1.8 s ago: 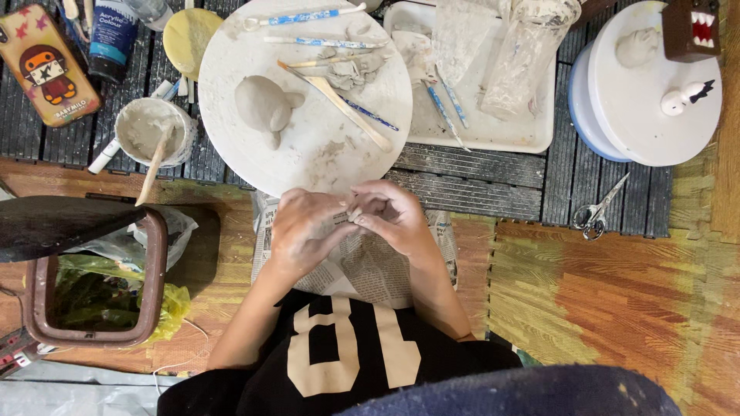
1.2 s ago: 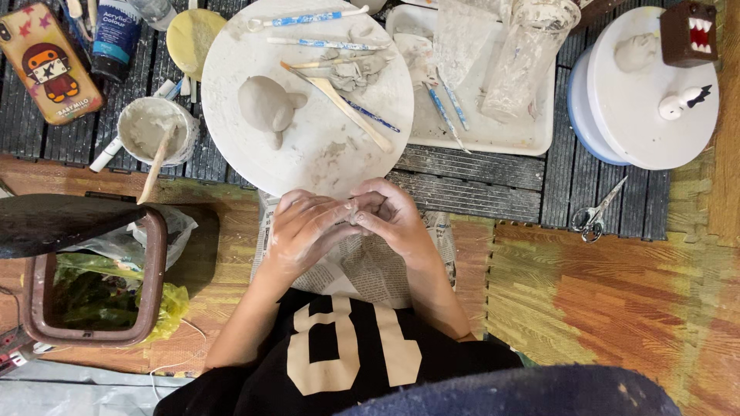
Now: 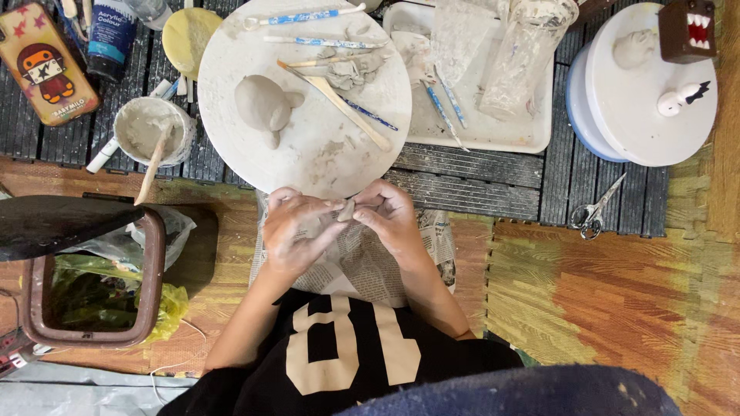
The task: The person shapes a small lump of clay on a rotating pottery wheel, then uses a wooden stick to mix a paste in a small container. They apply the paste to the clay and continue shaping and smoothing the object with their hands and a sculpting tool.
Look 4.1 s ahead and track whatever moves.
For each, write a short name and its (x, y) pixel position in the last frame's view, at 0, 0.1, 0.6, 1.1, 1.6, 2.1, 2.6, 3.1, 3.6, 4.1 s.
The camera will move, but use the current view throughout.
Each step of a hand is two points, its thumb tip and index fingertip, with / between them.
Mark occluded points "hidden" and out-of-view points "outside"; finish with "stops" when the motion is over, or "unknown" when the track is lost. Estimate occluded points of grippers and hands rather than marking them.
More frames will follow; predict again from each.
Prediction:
small clay piece: (347, 210) (346, 209) (344, 213) (282, 113) (273, 95) (273, 88) (267, 89) stops
left hand: (348, 223)/(330, 208) (341, 224)/(332, 214) (339, 225)/(326, 192) (274, 135)/(252, 115) (274, 111)/(260, 97) (269, 104)/(257, 88) (273, 102)/(261, 81) (281, 101)/(262, 79) (272, 97)/(263, 75) (273, 92)/(264, 75)
right hand: (357, 211)/(358, 203) (357, 207)/(358, 202) (354, 213)/(348, 205) (296, 115)/(292, 100) (284, 89)/(283, 75) (284, 90)/(279, 71) (281, 91)/(273, 75) (279, 88)/(273, 78) stops

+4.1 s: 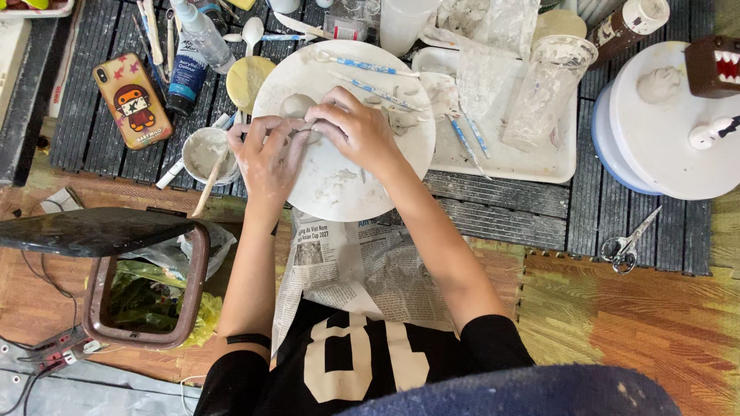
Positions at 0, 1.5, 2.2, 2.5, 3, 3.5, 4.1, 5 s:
left hand: (310, 131)/(304, 117) (356, 225)/(350, 212) (402, 222)/(388, 186) (405, 208)/(395, 173) (387, 200)/(385, 172) (370, 223)/(365, 198) (353, 225)/(349, 209) (391, 161)/(390, 147)
right hand: (314, 126)/(311, 118) (437, 157)/(438, 149) (431, 135)/(429, 136) (416, 152)/(410, 155) (434, 165)/(420, 162) (369, 213)/(366, 186) (361, 215)/(358, 204) (399, 200)/(398, 189)

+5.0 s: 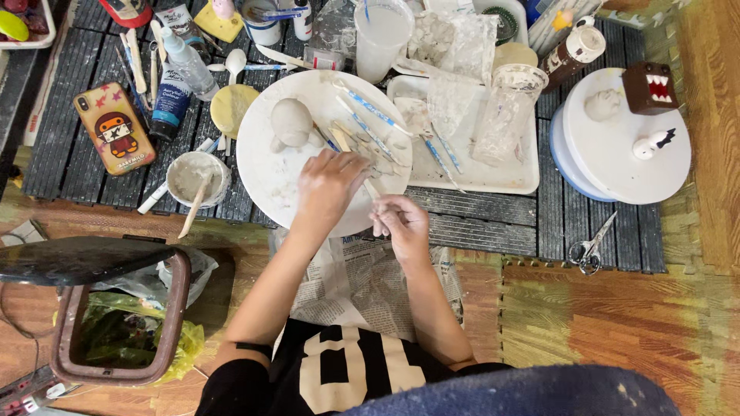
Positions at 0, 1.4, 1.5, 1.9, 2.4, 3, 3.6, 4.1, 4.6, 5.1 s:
flat wooden sculpting tool: (356, 165) (356, 165) (356, 165) (356, 165) (356, 165) (356, 165) (356, 165) (356, 165) (332, 150) (331, 152)
left hand: (369, 172)/(367, 159) (338, 225)/(336, 209) (336, 223)/(334, 208) (314, 214)/(311, 201) (326, 206)/(321, 195) (344, 179)/(341, 174) (371, 199)/(371, 186) (353, 211)/(353, 185) (355, 208)/(340, 187) (352, 207)/(338, 185)
right hand: (379, 211)/(378, 201) (361, 211)/(364, 201) (367, 206)/(368, 200) (373, 200)/(371, 189) (394, 191)/(390, 183) (401, 183)/(403, 177) (378, 193)/(378, 186) (368, 191)/(372, 178) (352, 185)/(344, 154) (344, 165)/(363, 165)

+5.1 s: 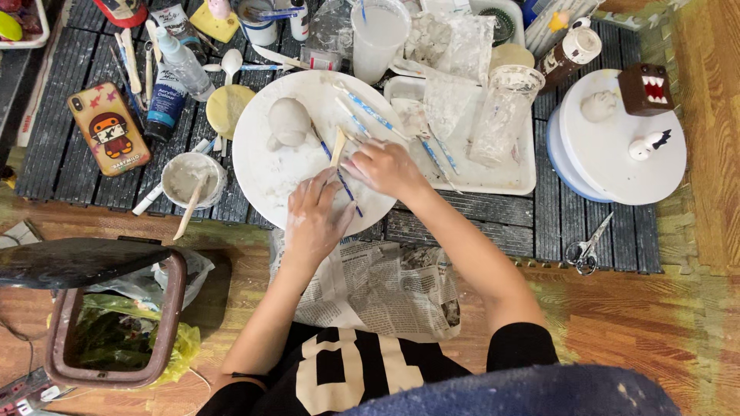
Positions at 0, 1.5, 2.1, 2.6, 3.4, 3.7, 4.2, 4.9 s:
lump of clay scraps: hidden (401, 160) (418, 155) (419, 155) (426, 157) (418, 157) (432, 181) (362, 195)
flat wooden sculpting tool: (336, 153) hidden hidden (338, 170) stops
left hand: (353, 208)/(339, 186) (362, 146)/(355, 142) (415, 164)/(413, 159) (398, 187)/(406, 159) (396, 183)/(372, 161) (389, 174)/(377, 162) (374, 163)/(376, 158) (372, 216)/(365, 205)
right hand: (345, 166)/(364, 166) (394, 160)/(396, 149) (424, 133)/(415, 144) (431, 135)/(418, 152) (411, 150)/(410, 146) (397, 151)/(404, 148) (444, 146)/(442, 165) (364, 172)/(362, 187)

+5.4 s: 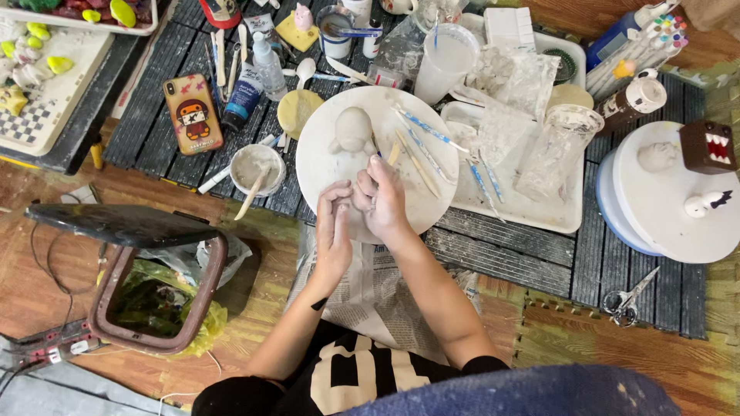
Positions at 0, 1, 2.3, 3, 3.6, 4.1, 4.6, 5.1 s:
lump of clay scraps: (362, 194) (374, 193) (404, 175) (346, 182) (342, 177) (355, 183) (362, 186) (363, 187)
flat wooden sculpting tool: (394, 154) (394, 154) (394, 154) (394, 154) (429, 136) (411, 142) stops
thin dark blue brush: (388, 150) (388, 150) (388, 150) (388, 150) (404, 145) (404, 152) stops
left hand: (343, 206)/(350, 190) (345, 183)/(366, 163) (397, 214)/(387, 163) (343, 197)/(350, 184) (346, 205)/(354, 187) (356, 208)/(358, 194) (346, 211)/(351, 187) (345, 212)/(350, 191)
right hand: (376, 158)/(376, 179) (373, 186)/(374, 193) (423, 161)/(394, 160) (424, 179)/(424, 189) (417, 173)/(422, 168) (386, 191)/(381, 181) (380, 200)/(377, 192) (390, 201)/(402, 183)

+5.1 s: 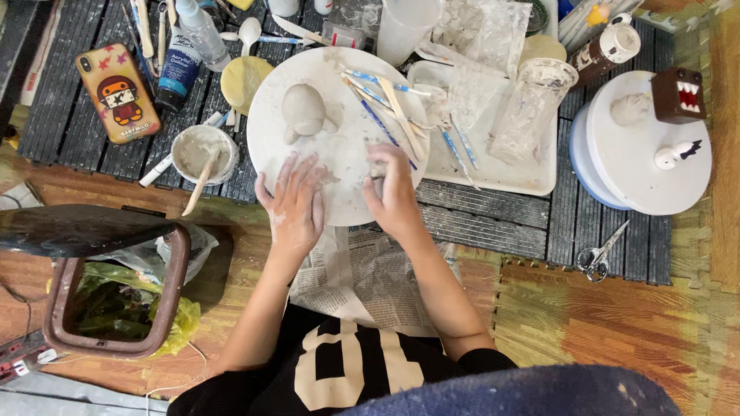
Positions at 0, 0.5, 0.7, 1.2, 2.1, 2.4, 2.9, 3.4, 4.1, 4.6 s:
lump of clay scraps: (324, 178) (308, 185) (317, 202) (303, 203) (314, 203) stops
small cup of clay paste: (205, 155) (205, 155) (205, 155) (205, 155) (195, 173) (217, 194) (277, 217) (331, 220) stops
wooden stirring stick: (199, 185) (199, 185) (199, 185) (199, 185) (202, 195) (244, 192) (325, 217) (351, 242) (366, 214) (363, 227)
left hand: (317, 194)/(320, 172) (312, 195)/(306, 165) (338, 204)/(334, 176) (330, 209)/(323, 173) (234, 177)/(169, 155) (265, 197)/(198, 173) (318, 232)/(258, 190) (357, 244)/(313, 192) stops
right hand: (365, 178)/(376, 158) (313, 196)/(320, 158) (340, 177)/(345, 153) (350, 175)/(345, 170) (218, 192)/(207, 181) (260, 197)/(246, 184) (338, 221)/(330, 217) (357, 250)/(351, 246) (381, 205)/(370, 203) (371, 226)/(365, 224)

